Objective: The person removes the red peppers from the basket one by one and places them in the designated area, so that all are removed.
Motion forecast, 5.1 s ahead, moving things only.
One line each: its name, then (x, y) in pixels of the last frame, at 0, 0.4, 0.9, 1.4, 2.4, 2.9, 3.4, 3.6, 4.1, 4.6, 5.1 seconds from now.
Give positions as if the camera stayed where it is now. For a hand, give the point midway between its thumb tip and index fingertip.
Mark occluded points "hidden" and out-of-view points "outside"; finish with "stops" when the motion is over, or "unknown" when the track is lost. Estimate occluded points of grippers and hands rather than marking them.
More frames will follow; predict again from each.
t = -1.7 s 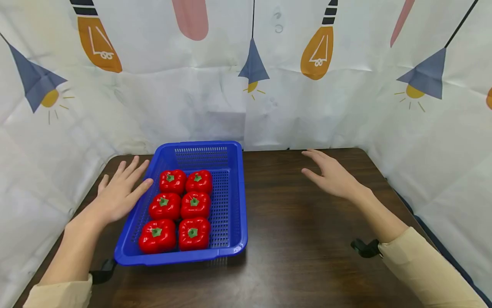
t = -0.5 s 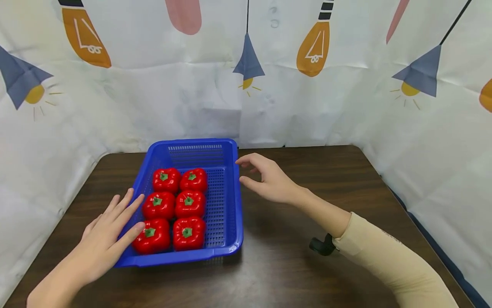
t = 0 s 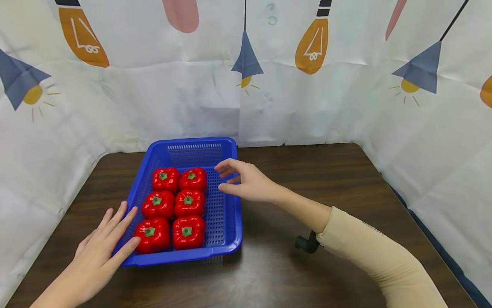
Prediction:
red bell pepper: (193, 179) (193, 179) (193, 179) (193, 179) (190, 178) (191, 179) (191, 178) (192, 174) (194, 171) (205, 170) (224, 161)
left hand: (126, 227) (123, 233) (120, 233) stops
right hand: (208, 180) (198, 180) (189, 176) (186, 177) (183, 176) (182, 176) (181, 174) (181, 170) (184, 167) (196, 164) (218, 155)

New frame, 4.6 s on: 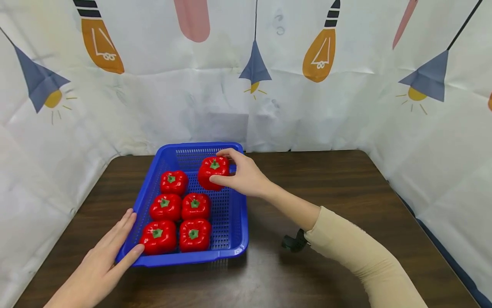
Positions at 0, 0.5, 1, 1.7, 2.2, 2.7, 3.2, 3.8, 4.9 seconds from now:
red bell pepper: (214, 173) (232, 164) (252, 165) (266, 166) (271, 171) (272, 173) (270, 178) (267, 181) (264, 183)
right hand: (205, 167) (226, 158) (247, 159) (263, 161) (269, 164) (270, 167) (267, 171) (263, 175) (260, 178)

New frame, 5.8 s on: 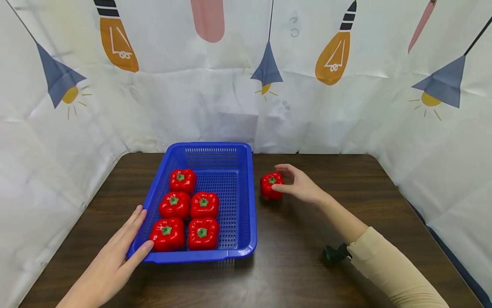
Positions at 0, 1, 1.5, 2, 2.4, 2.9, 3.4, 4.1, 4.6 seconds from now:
right hand: (267, 177) (265, 168) (255, 169) (245, 172) (238, 178) (229, 181) (221, 187) (212, 192) (199, 193)

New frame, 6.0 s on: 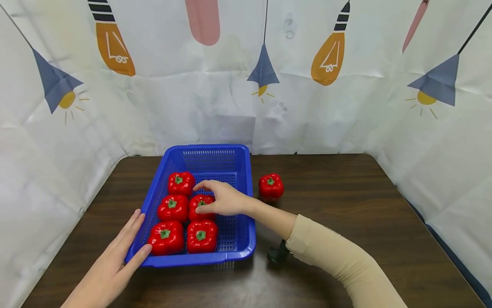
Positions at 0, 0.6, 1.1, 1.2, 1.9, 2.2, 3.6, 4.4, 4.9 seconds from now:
red bell pepper: (202, 208) (202, 208) (202, 207) (202, 207) (205, 199) (208, 196) (233, 178) (249, 177) (263, 177)
right hand: (186, 202) (188, 207) (190, 206) (190, 205) (193, 196) (196, 192) (225, 172) (241, 171) (256, 171)

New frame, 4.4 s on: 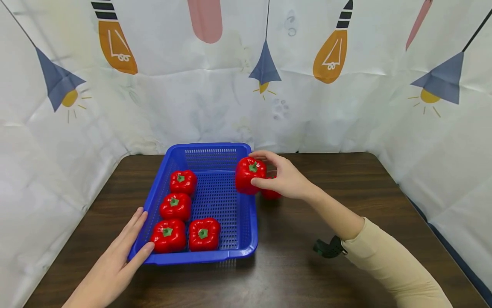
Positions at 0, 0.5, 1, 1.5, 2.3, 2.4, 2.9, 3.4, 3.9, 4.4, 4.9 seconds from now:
red bell pepper: (251, 175) (265, 176) (281, 172) (293, 172) (302, 173) (302, 174) (298, 179) (297, 183) stops
right hand: (243, 169) (258, 170) (276, 167) (290, 165) (299, 167) (299, 168) (294, 174) (292, 178) stops

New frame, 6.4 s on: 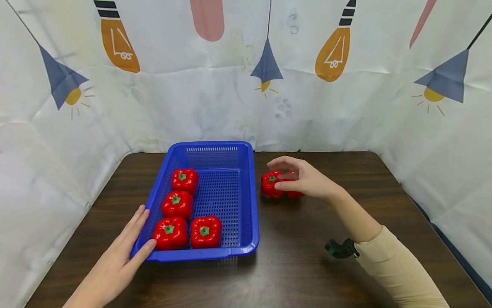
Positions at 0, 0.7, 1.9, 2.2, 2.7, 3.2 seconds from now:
right hand: (265, 176) (231, 198) (203, 218) (202, 219) (202, 220) (198, 227)

